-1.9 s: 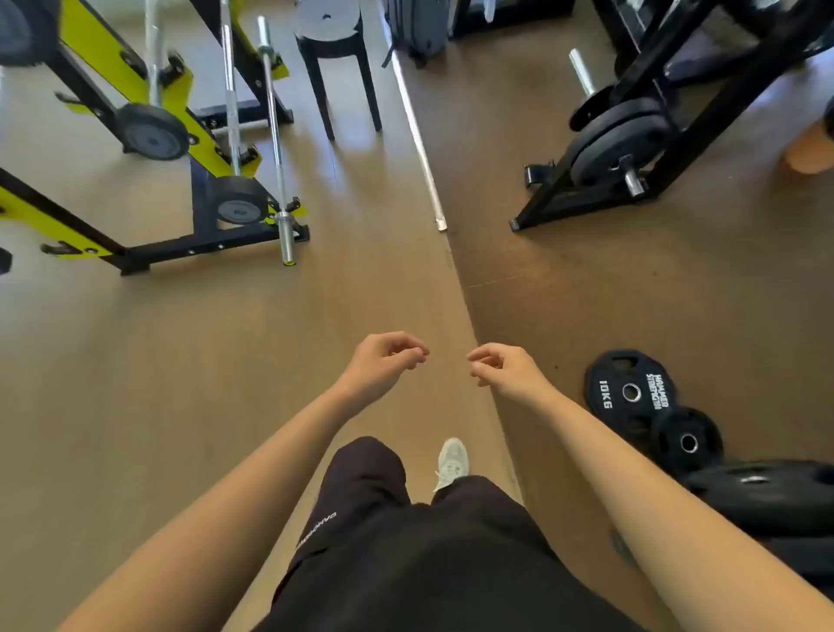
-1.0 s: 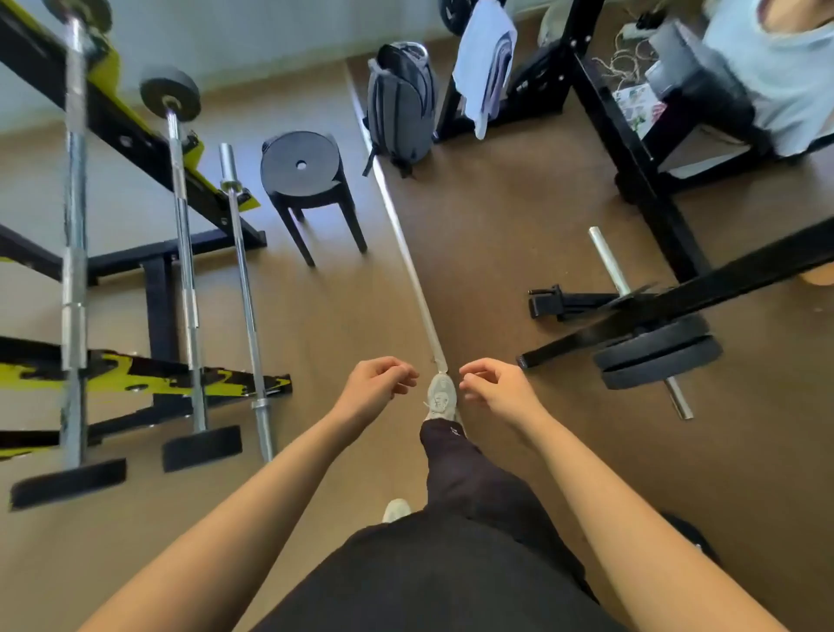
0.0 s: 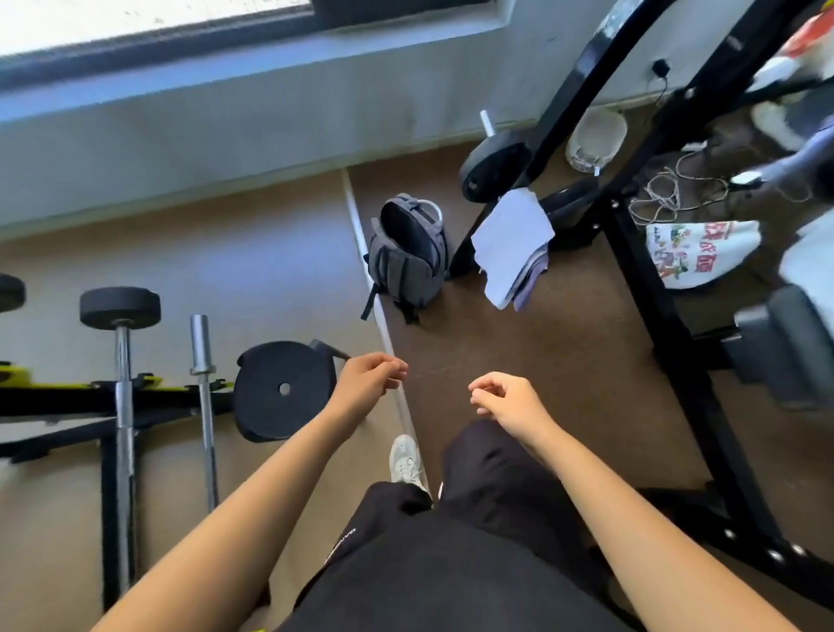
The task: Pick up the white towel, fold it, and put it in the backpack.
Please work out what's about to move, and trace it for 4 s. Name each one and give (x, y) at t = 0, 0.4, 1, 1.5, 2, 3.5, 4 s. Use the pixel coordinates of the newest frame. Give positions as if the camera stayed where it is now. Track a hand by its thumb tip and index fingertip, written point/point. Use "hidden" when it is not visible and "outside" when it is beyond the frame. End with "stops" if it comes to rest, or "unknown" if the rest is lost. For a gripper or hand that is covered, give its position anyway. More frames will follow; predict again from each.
white towel: (509, 241) (509, 241) (518, 265) (525, 262) (459, 229) (386, 246) (396, 244)
left hand: (395, 362)/(407, 373) (443, 222)/(452, 231) (504, 208)/(505, 212) (525, 202)/(517, 213) (486, 120)/(485, 137) (312, 213)/(302, 207) (305, 183)/(293, 192)
right hand: (477, 397)/(470, 396) (480, 266)/(475, 265) (532, 218)/(545, 225) (525, 219)/(554, 218) (488, 160)/(490, 155) (412, 253)/(417, 266) (427, 274)/(433, 292)

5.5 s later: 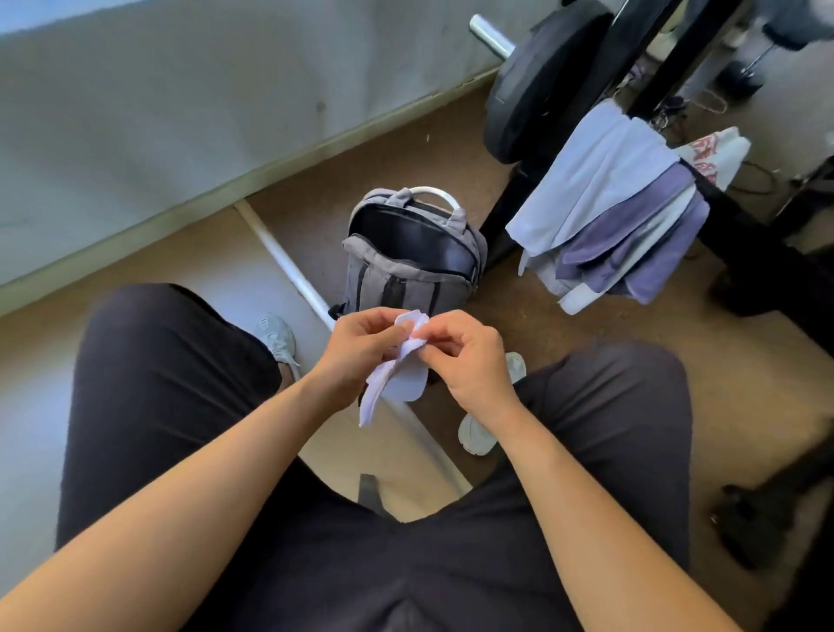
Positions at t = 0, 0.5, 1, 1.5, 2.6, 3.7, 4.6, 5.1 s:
white towel: (397, 370) (395, 372) (396, 375) (434, 371) (385, 320) (387, 330) (393, 345) (399, 388)
left hand: (410, 323)/(418, 321) (399, 317)/(416, 308) (407, 329)/(408, 321) (404, 371)/(412, 379) (291, 261)/(300, 253) (295, 267)/(302, 271) (365, 300)/(360, 310) (413, 336)/(420, 332)
right hand: (417, 342)/(416, 330) (412, 335)/(411, 330) (414, 333)/(409, 326) (447, 320)/(442, 315) (484, 340)/(482, 338) (491, 326)/(490, 324) (452, 356)/(437, 323) (420, 348)/(412, 304)

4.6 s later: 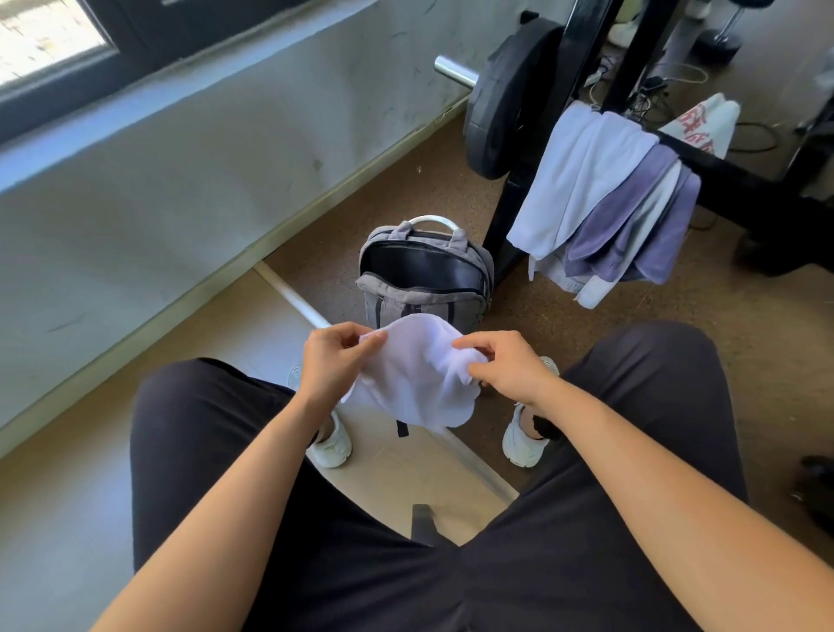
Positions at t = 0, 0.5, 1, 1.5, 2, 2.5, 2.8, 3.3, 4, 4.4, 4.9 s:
white towel: (417, 369) (429, 409) (439, 363) (441, 390) (446, 376) (477, 360) (480, 351) (488, 348) (482, 335) (454, 331) (450, 355)
left hand: (383, 331)/(380, 342) (433, 357)/(439, 352) (438, 363)/(440, 352) (421, 382)/(440, 369) (424, 372)/(437, 369) (421, 431)/(422, 421) (446, 412)/(436, 386) (435, 399)/(432, 386) (402, 388)/(391, 385) (365, 349)/(369, 345) (378, 326)/(390, 344)
right hand: (475, 369)/(455, 341) (442, 367)/(427, 328) (441, 358)/(423, 318) (464, 343)/(460, 346) (477, 330)/(468, 330) (523, 298)/(511, 299) (532, 298)/(523, 291) (544, 297)/(537, 287) (546, 290)/(554, 281) (540, 287)/(552, 293) (533, 291)/(541, 302)

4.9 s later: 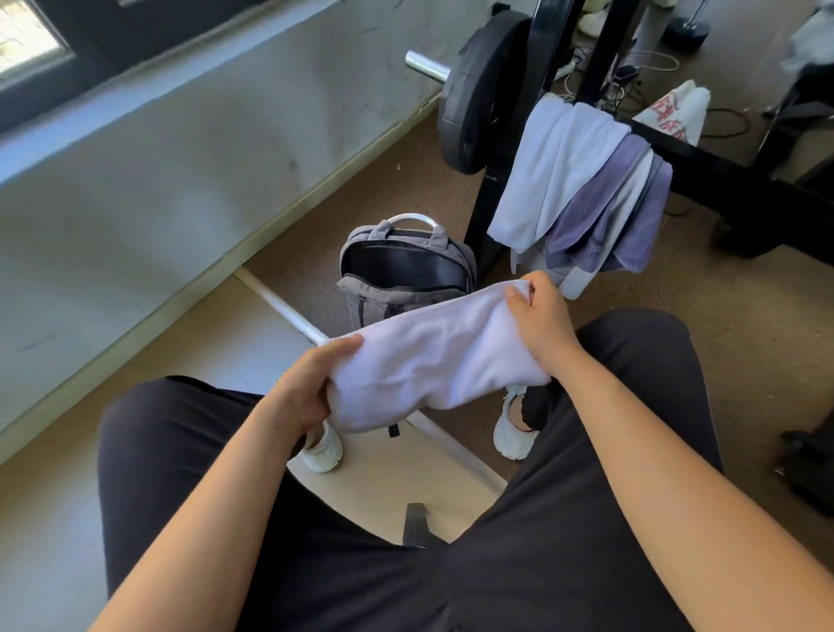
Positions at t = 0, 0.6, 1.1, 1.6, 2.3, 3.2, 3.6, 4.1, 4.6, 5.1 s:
white towel: (433, 354) (424, 338) (412, 345) (408, 352) (414, 347) (410, 333) (417, 332) (413, 388) (417, 326) (416, 341)
left hand: (358, 329)/(373, 347) (335, 310)/(345, 325) (317, 326)/(319, 361) (343, 321)/(355, 336) (408, 339)/(409, 331) (363, 326)/(341, 304) (406, 341)/(405, 329) (402, 382)/(410, 360) (388, 331)/(390, 311) (362, 334)/(386, 331)
right hand: (512, 286)/(522, 297) (496, 289)/(498, 295) (502, 304)/(515, 311) (452, 350)/(458, 292) (402, 328)/(405, 299) (432, 335)/(430, 289) (432, 334)/(457, 274) (423, 384)/(420, 351) (445, 325)/(433, 302) (472, 316)/(454, 316)

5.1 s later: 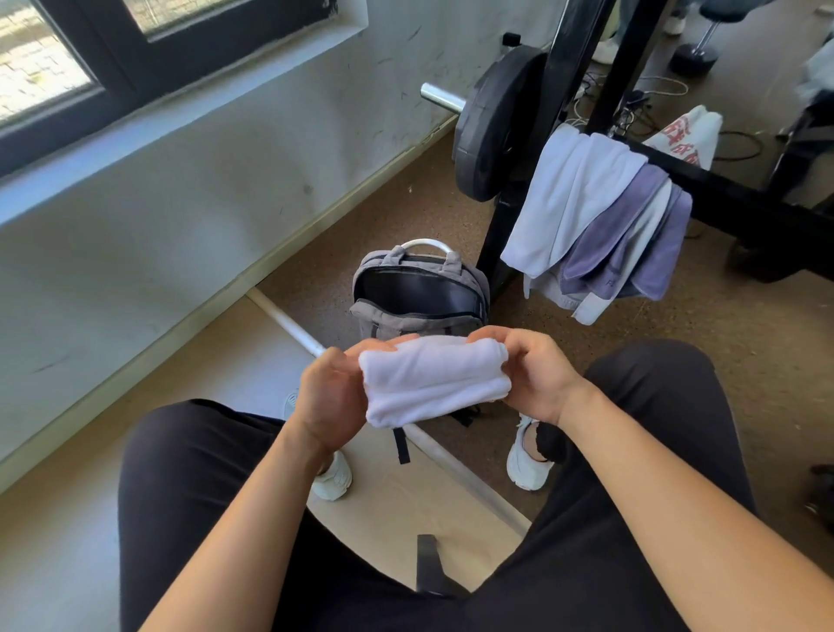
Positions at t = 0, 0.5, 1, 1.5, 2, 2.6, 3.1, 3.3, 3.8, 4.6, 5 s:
white towel: (434, 378) (433, 335) (455, 238) (418, 309) (414, 357) (419, 351) (443, 321) stops
white towel: (569, 195) (569, 195) (569, 195) (569, 195) (569, 195) (569, 195) (569, 195) (569, 195) (571, 193) (567, 199) (550, 194)
left hand: (378, 370)/(403, 368) (423, 354)/(385, 357) (385, 279)/(384, 274) (395, 339)/(388, 269) (393, 355)/(392, 276) (400, 345)/(394, 268) (426, 296)/(428, 292) (467, 282)/(471, 283) (573, 169)/(553, 181) (619, 166)/(595, 171) (544, 150)/(552, 159)
right hand: (490, 350)/(473, 352) (467, 320)/(445, 323) (449, 244)/(460, 226) (431, 313)/(430, 308) (424, 361)/(423, 352) (417, 344)/(415, 326) (474, 261)/(472, 260) (539, 235)/(538, 233) (629, 196)/(668, 165) (619, 170)/(652, 166) (610, 185)/(646, 170)

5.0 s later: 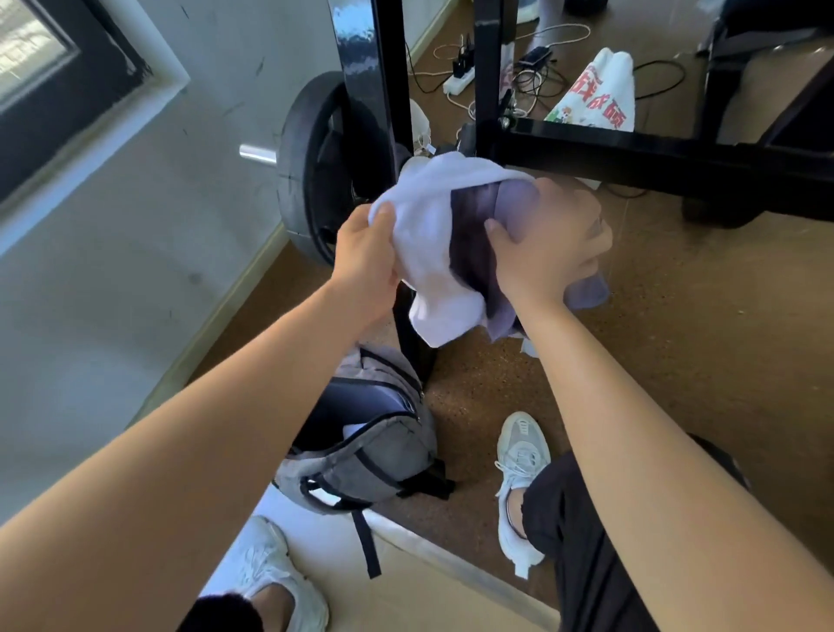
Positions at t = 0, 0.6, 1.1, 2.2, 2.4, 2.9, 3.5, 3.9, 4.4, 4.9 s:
white towel: (433, 241) (349, 456) (315, 516) (373, 517) (363, 532) (371, 493) (361, 578) (358, 609) (362, 587) (371, 578)
left hand: (387, 209)/(402, 216) (312, 425)/(337, 441) (273, 557)/(278, 570) outside outside (161, 631)/(181, 621) outside outside/(284, 610) outside/(297, 608) (254, 627)/(285, 599)
right hand: (493, 221)/(533, 190) (467, 241)/(511, 192) (300, 567)/(292, 542) (409, 518)/(437, 542) (407, 496)/(460, 529) (443, 455)/(466, 463) outside/(268, 592) outside outside (295, 621)/(304, 628)

